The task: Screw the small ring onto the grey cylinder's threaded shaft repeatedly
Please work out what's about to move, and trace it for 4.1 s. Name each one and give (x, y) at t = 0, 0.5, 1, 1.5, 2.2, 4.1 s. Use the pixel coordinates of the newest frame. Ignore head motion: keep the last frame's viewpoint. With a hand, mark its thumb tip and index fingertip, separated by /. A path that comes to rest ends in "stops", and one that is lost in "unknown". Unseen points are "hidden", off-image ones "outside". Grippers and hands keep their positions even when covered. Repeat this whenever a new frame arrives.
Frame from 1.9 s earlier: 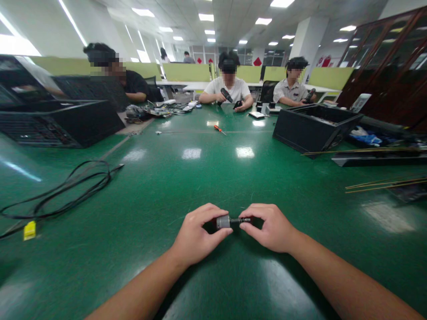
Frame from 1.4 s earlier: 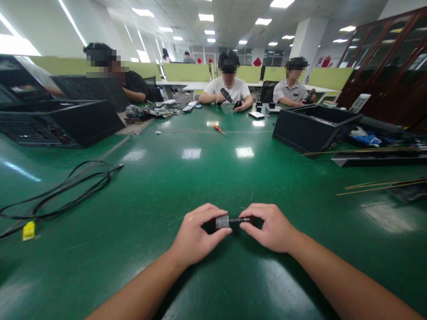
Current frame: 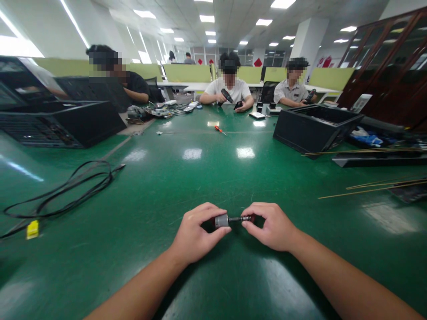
grey metal cylinder with shaft: (224, 220) (224, 219) (223, 219) (222, 219) (222, 218) outside
small dark coiled spring ring: (246, 218) (248, 218) (248, 217) (250, 217) (252, 214) (238, 232)
left hand: (229, 227)/(230, 215) (228, 226)/(229, 215) (227, 225)/(228, 213) (227, 226)/(228, 213) (227, 225)/(227, 213) (181, 285)/(182, 246)
right hand: (245, 224)/(242, 222) (246, 223)/(242, 222) (246, 222)/(242, 221) (246, 222)/(243, 220) (248, 220)/(245, 219) (238, 233)/(236, 241)

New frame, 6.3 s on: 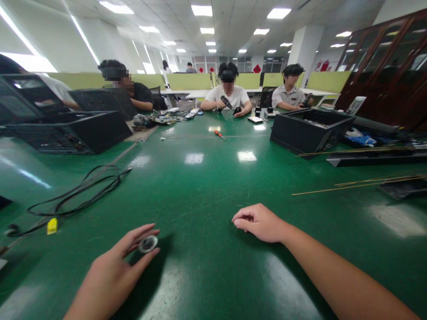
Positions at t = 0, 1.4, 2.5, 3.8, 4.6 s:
grey metal cylinder with shaft: (148, 244) (223, 221) stops
left hand: (159, 247)/(155, 229) (229, 234)/(231, 220) stops
right hand: (236, 223)/(232, 225) (237, 235)/(234, 229) (234, 229)/(234, 229) stops

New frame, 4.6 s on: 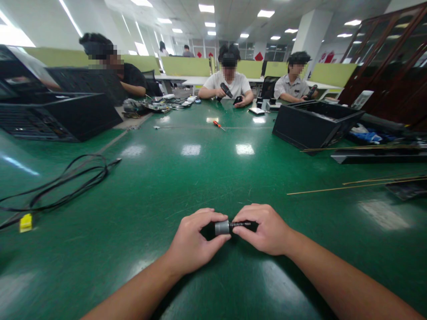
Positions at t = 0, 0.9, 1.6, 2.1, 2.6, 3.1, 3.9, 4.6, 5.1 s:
left hand: (227, 235)/(227, 222) (226, 235)/(227, 221) (225, 233)/(225, 220) (224, 234)/(225, 219) (224, 232)/(224, 219) (223, 232)/(223, 218) (222, 231)/(223, 217) stops
right hand: (235, 231)/(233, 230) (236, 231)/(233, 229) (236, 230)/(234, 227) (236, 229)/(235, 226) (237, 228)/(235, 225) (237, 228)/(236, 225) (238, 225)/(238, 223) stops

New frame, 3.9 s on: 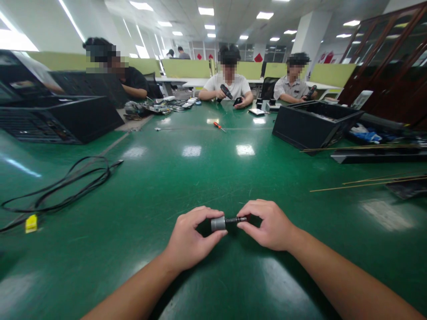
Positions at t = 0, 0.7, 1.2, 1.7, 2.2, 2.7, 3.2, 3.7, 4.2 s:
small dark coiled spring ring: (242, 219) (242, 219) (244, 218) (246, 217) (246, 217) (248, 217) (249, 216) (250, 215) (250, 212)
right hand: (239, 225)/(239, 223) (240, 225)/(239, 223) (242, 224)/(240, 222) (243, 223)/(241, 221) (243, 223)/(242, 221) (245, 223)/(244, 220) (246, 222)/(245, 220) (247, 222)/(246, 219) (248, 218)/(248, 216)

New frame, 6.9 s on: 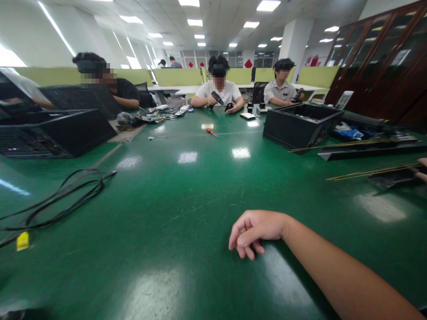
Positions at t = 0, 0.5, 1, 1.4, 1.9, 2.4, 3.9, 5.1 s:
grey metal cylinder with shaft: hidden (18, 318) (153, 249) (219, 229) (219, 227) stops
right hand: (239, 251)/(232, 252) (234, 254)/(227, 247) (234, 252)/(224, 238) (242, 238)/(234, 220) (234, 237)/(228, 220) (230, 232)/(226, 228) (229, 230)/(230, 233) (230, 229)/(232, 232)

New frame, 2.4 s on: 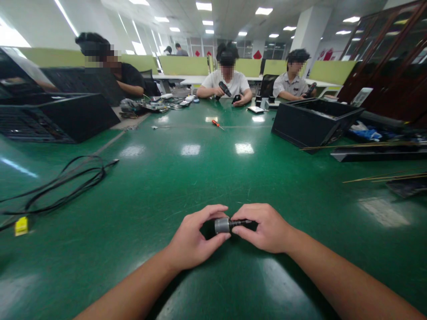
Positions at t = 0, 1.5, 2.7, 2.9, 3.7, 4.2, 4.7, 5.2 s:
left hand: (226, 234)/(228, 210) (226, 234)/(228, 222) (225, 234)/(227, 221) (225, 234)/(226, 221) (224, 234)/(225, 221) stops

